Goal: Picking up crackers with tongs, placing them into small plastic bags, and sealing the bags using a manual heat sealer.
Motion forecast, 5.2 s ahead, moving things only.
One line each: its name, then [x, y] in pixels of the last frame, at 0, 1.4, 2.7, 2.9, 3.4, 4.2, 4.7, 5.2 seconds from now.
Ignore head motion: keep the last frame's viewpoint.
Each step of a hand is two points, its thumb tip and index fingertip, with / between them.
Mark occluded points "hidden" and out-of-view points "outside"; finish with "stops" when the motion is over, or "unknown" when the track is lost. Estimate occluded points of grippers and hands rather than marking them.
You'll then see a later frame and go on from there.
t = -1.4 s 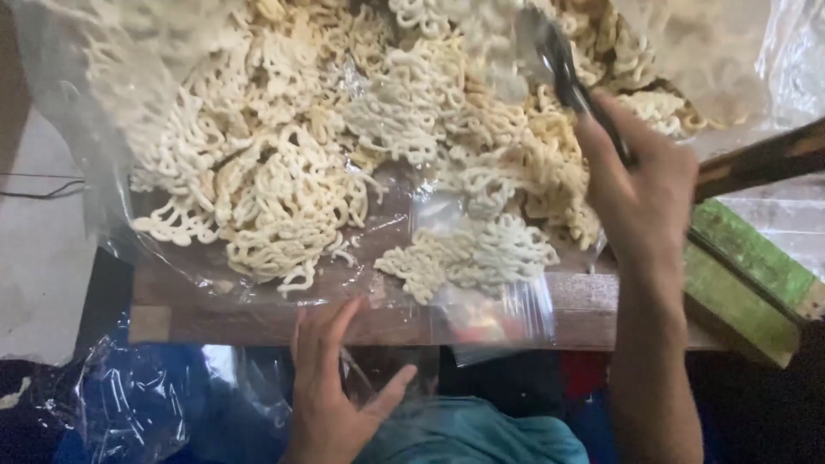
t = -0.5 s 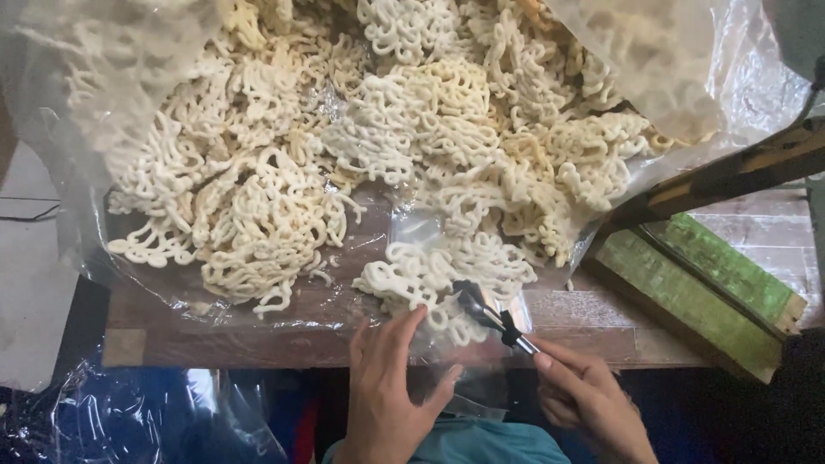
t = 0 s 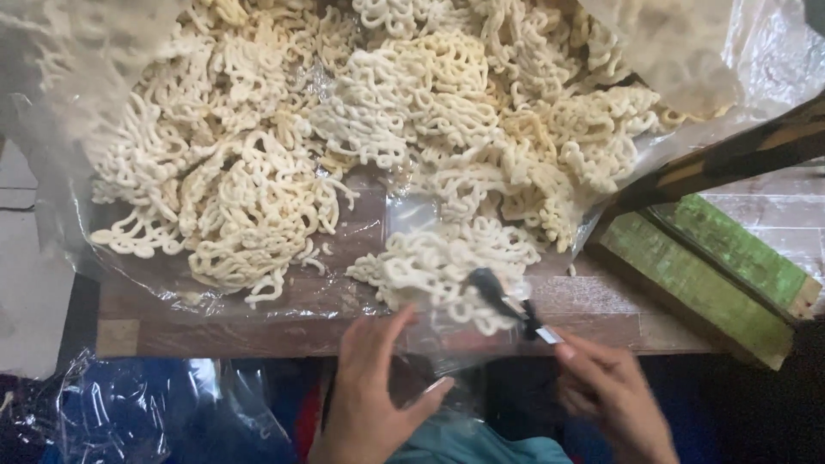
metal tongs with black tips: [521, 316] [598, 358] [537, 359] [509, 375] [538, 300] [470, 316] [455, 299] [481, 362]
small clear plastic bag: [432, 374] [386, 360] [374, 358] [410, 361] [367, 345] [335, 335] [335, 334] [388, 331]
white curly cracker: [445, 277] [375, 362] [360, 339] [412, 342] [363, 339] [328, 339] [331, 335] [375, 327]
small curly cracker piece: [374, 273] [374, 273] [426, 365] [436, 389] hidden hidden hidden hidden
small curly cracker piece: [418, 253] [418, 253] [418, 253] [418, 253] [418, 253] [388, 272] [385, 280] [407, 312]
left hand: [453, 387]/[413, 309] [403, 401]/[365, 318] [429, 395]/[391, 313] [454, 410]/[443, 328] [386, 369]/[349, 302] [358, 365]/[309, 306] [361, 352]/[314, 302] [427, 356]/[381, 281]
right hand: [558, 353]/[529, 330] [637, 399]/[619, 354] [586, 372]/[553, 358] [534, 389]/[500, 368] [567, 338]/[559, 303] [496, 343]/[482, 321] [495, 332]/[477, 312] [516, 393]/[503, 356]

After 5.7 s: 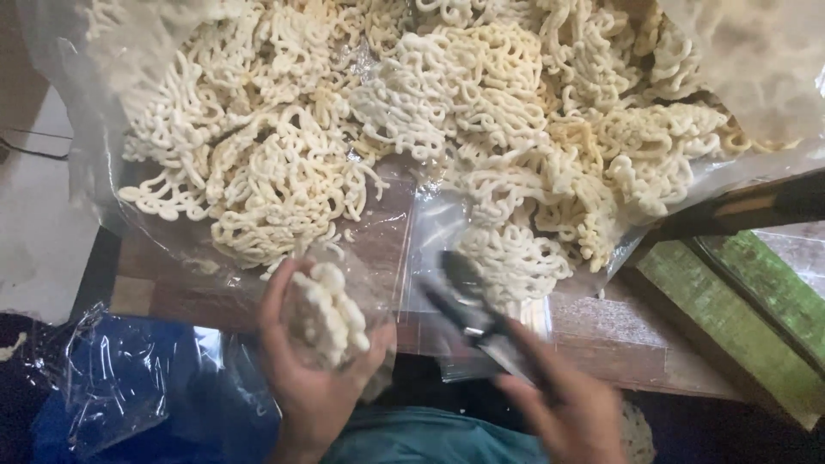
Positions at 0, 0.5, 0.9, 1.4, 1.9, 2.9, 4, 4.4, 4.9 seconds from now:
metal tongs with black tips: [487, 329] [407, 264] stops
small clear plastic bag: [335, 316] [395, 347] [486, 353] [498, 367] [506, 356] [512, 352] outside outside outside
white curly cracker: [329, 313] [389, 348] [481, 348] [490, 374] [497, 367] [504, 355] [807, 385] outside outside
left hand: [390, 329]/[291, 268] [452, 374]/[350, 295] [503, 431]/[404, 281] [478, 347]/[474, 343] [453, 333]/[472, 327] [461, 312]/[467, 307] [813, 325]/[807, 316] outside outside
right hand: [505, 384]/[516, 327] [482, 333]/[521, 269] [524, 362]/[522, 332] [544, 362]/[534, 345] [563, 369]/[551, 355] [577, 330]/[570, 328] outside outside outside

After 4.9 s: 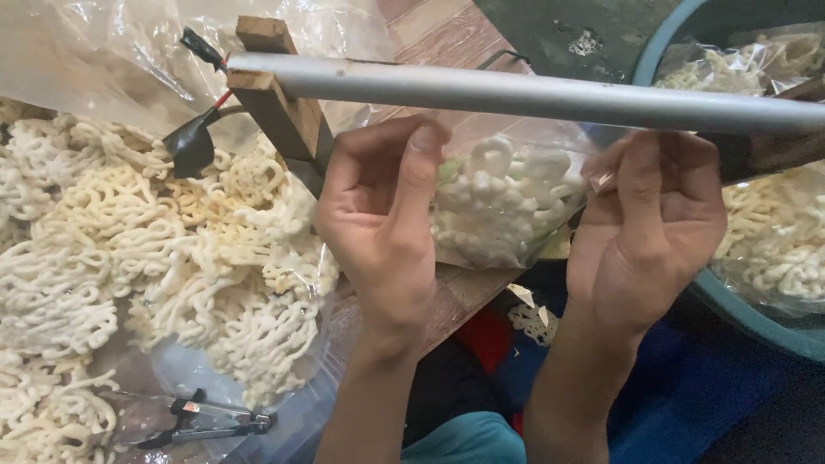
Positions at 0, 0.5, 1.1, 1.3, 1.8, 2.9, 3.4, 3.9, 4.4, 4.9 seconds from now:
small clear plastic bag: [505, 193] [507, 195] [374, 380] [327, 405] [263, 450] [694, 307] [783, 201] hidden hidden hidden
small clear plastic bag: hidden hidden hidden hidden hidden hidden hidden [288, 408] [288, 408] [268, 422]
white curly cracker: [503, 197] [505, 199] [375, 383] [330, 410] [282, 449] [687, 305] hidden hidden hidden hidden
left hand: [432, 137]/[424, 131] [433, 137]/[425, 133] [322, 383]/[313, 378] [275, 417]/[271, 417] outside/[267, 462] unknown
right hand: [639, 144]/[647, 140] [645, 144]/[655, 130] [471, 337]/[473, 330] [422, 354]/[426, 354] [314, 445]/[328, 429] [737, 277]/[730, 286] [754, 253]/[725, 251] [300, 455]/[286, 428] [296, 462]/[263, 448] [286, 448]/[280, 440]

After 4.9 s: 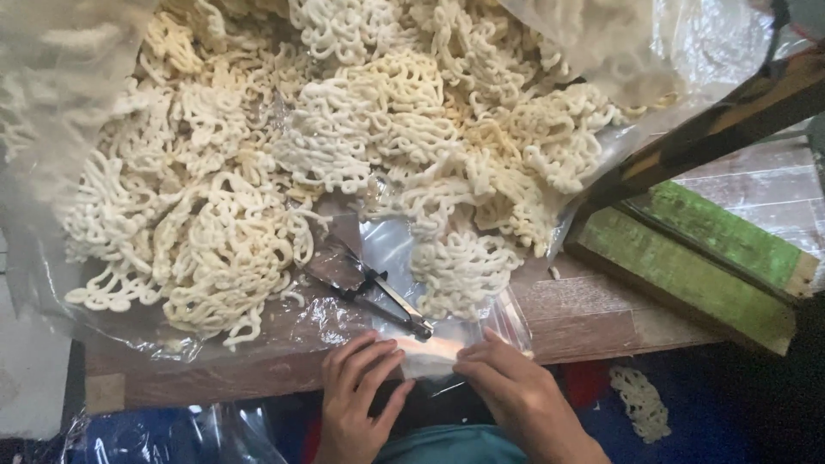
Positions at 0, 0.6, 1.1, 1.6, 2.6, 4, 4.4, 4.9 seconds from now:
metal tongs with black tips: [370, 286] [370, 286] [370, 286] [370, 286] [370, 286] [364, 283] [428, 290] [542, 205]
small clear plastic bag: [438, 345] [442, 358] [448, 374] [431, 387] [450, 428] [405, 386] [404, 381] [417, 385]
large yellowish curly cracker: [513, 200] [513, 200] [513, 200] [513, 200] [513, 200] [513, 200] [513, 200] [505, 165]
left hand: [409, 379]/[402, 356] [426, 407]/[425, 400] [441, 445]/[465, 459] [419, 412]/[407, 441] [455, 445]/[451, 378] [407, 399]/[404, 417] [388, 410]/[382, 429] [399, 414]/[393, 430]
right hand: [463, 378]/[459, 368] [490, 387]/[491, 377] [513, 448]/[528, 434] [479, 429]/[469, 421] [458, 419]/[449, 399] [377, 330]/[391, 288] [453, 353]/[448, 290] [536, 244]/[555, 187]

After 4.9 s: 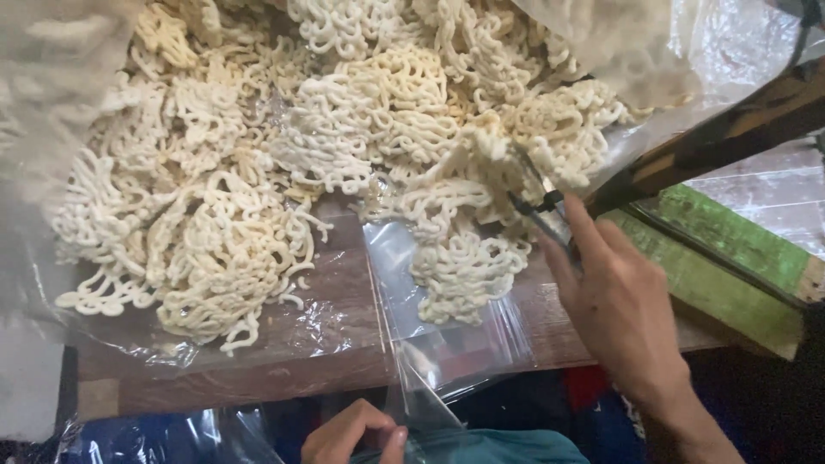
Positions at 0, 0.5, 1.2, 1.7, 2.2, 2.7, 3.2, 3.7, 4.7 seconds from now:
metal tongs with black tips: [548, 209] [575, 219] [518, 344] [479, 358] [612, 327] [554, 387] [526, 386] [516, 355] [471, 377]
small clear plastic bag: [419, 393] [347, 386] [404, 346] [397, 343] [396, 331] [405, 337] [396, 321] [406, 281] [362, 324]
large yellowish curly cracker: [509, 168] [526, 194] [491, 294] [433, 319] [423, 299] [442, 327] [418, 317] [402, 282] [332, 311]
left hand: [400, 424]/[394, 441] [324, 384]/[322, 392] [395, 309]/[387, 341] [384, 308]/[383, 323] [394, 312]/[384, 317] [410, 312]/[398, 331] [441, 321]/[428, 343] [498, 372]/[478, 346] [334, 314]/[346, 326]
right hand: [542, 249]/[562, 191] [577, 287]/[554, 280] [504, 365]/[495, 359] [480, 395]/[490, 342] [648, 376]/[626, 316] [588, 425]/[575, 363] [537, 413]/[535, 371] [532, 385]/[525, 352] [489, 418]/[483, 370]

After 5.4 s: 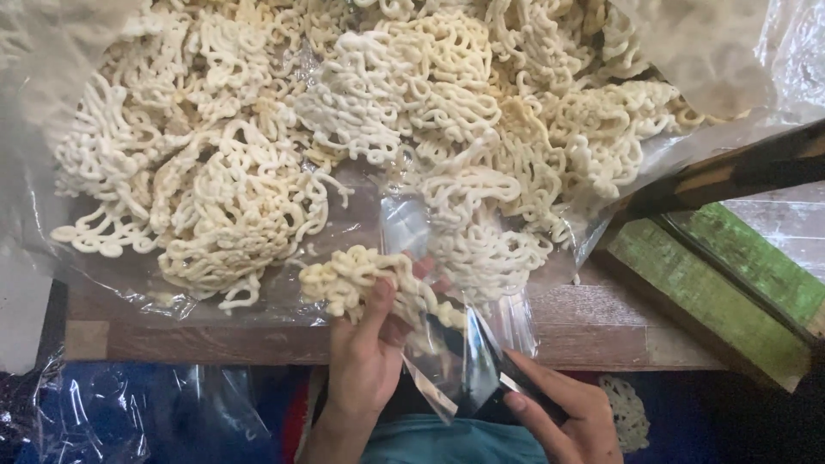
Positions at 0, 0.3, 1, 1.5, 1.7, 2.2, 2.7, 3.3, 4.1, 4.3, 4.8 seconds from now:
metal tongs with black tips: [492, 367] [496, 345] [478, 320] [552, 359] [607, 365] [534, 334] [535, 331] [547, 269] [549, 268] [546, 239] [552, 237]
small clear plastic bag: [400, 309] [399, 307] [383, 283] [346, 277] [329, 288] [363, 323] [370, 326] [372, 331] [371, 321] stops
large yellowish curly cracker: [376, 286] [380, 290] [374, 278] [330, 273] [313, 286] [334, 318] [340, 321] [340, 327] [339, 316] stops
round white curly cracker: [487, 262] [487, 262] [487, 262] [487, 262] [487, 262] [476, 256] [469, 259] [460, 266] stops
left hand: [389, 289]/[395, 285] [389, 280]/[418, 262] [400, 294]/[407, 255] [322, 282]/[342, 259] [297, 299]/[296, 248] [325, 330]/[326, 284] [333, 334]/[330, 289] [331, 338]/[326, 286] [338, 334]/[334, 324] [343, 337]/[352, 292] [344, 338]/[366, 310]
right hand: [510, 399]/[504, 354] [527, 383]/[511, 349] [499, 361]/[503, 322] [568, 407]/[573, 342] [619, 401]/[635, 343] [550, 378]/[551, 334] [560, 379]/[561, 320] [568, 314]/[563, 303] [567, 302]/[554, 323] [561, 273]/[549, 306] [560, 276]/[568, 261]

